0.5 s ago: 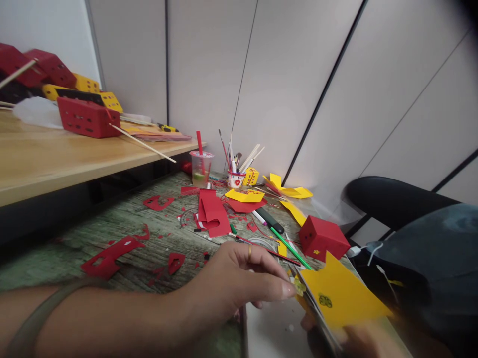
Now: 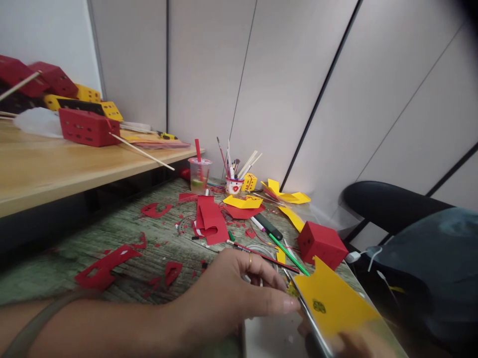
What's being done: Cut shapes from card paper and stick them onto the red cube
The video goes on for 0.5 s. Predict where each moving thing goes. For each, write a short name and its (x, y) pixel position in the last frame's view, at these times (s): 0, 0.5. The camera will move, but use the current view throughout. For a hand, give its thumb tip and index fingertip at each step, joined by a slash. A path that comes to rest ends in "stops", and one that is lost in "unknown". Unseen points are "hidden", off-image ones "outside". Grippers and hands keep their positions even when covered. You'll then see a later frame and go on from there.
yellow card sheet with stamped shapes: (333, 298) (280, 267)
left hand: (299, 308)/(286, 303) (289, 295)/(276, 290)

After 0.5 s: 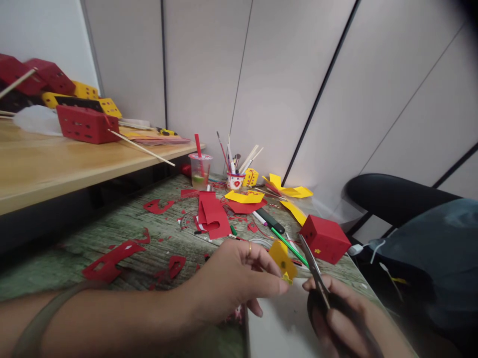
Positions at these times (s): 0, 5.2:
yellow card sheet with stamped shapes: (282, 260) (261, 233)
white tape roll: (260, 245) (264, 255)
left hand: (292, 286)/(279, 282) (246, 253)/(250, 258)

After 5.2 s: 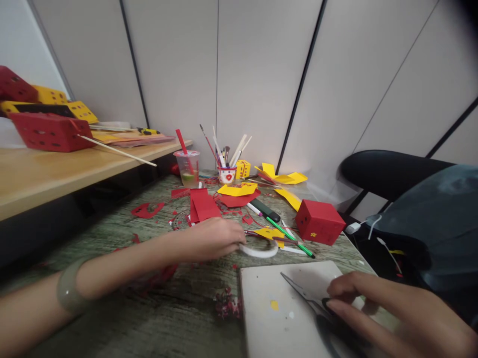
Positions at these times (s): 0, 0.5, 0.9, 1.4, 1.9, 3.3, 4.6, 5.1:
white tape roll: (258, 247) (281, 215) (326, 281) (332, 274) (330, 270) (317, 270) hidden (278, 280)
small yellow flower cutout: (274, 305) (274, 305) (274, 305) (274, 305) (274, 305) (269, 300) (265, 261) (268, 260)
left hand: (239, 247)/(244, 251) (265, 225)/(271, 227) (290, 282)/(315, 283) (277, 286)/(288, 287) (274, 296)/(271, 285) (260, 286)/(272, 288) (263, 257)/(268, 268) (267, 259)/(275, 267)

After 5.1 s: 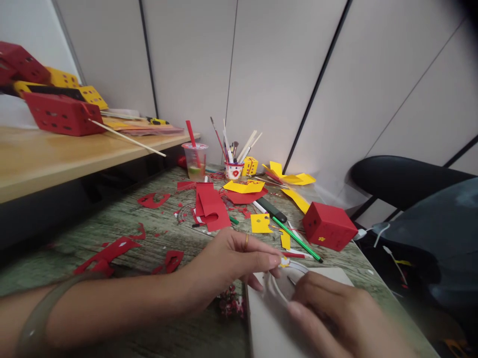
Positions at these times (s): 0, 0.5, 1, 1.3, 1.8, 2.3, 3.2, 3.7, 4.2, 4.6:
white tape roll: (290, 283) (295, 298) stops
small yellow flower cutout: (282, 262) (289, 279) (296, 300) (288, 277) (287, 282) (286, 283) (285, 285) (289, 276) (362, 275) (414, 275)
left hand: (282, 261)/(290, 270) (280, 282)/(296, 283) (281, 290)/(296, 297) (283, 278)/(293, 289) (283, 281)/(299, 287) (280, 282)/(291, 272) (280, 283)/(289, 283) (268, 263)/(268, 269) (298, 222)/(308, 214) (327, 220)/(348, 220)
right hand: (297, 304)/(296, 320) (296, 290)/(300, 314) (292, 297)/(301, 313) (292, 282)/(300, 300) (284, 284)/(287, 298) (286, 285)/(290, 303) (284, 287)/(284, 302) (292, 282)/(295, 293) unknown

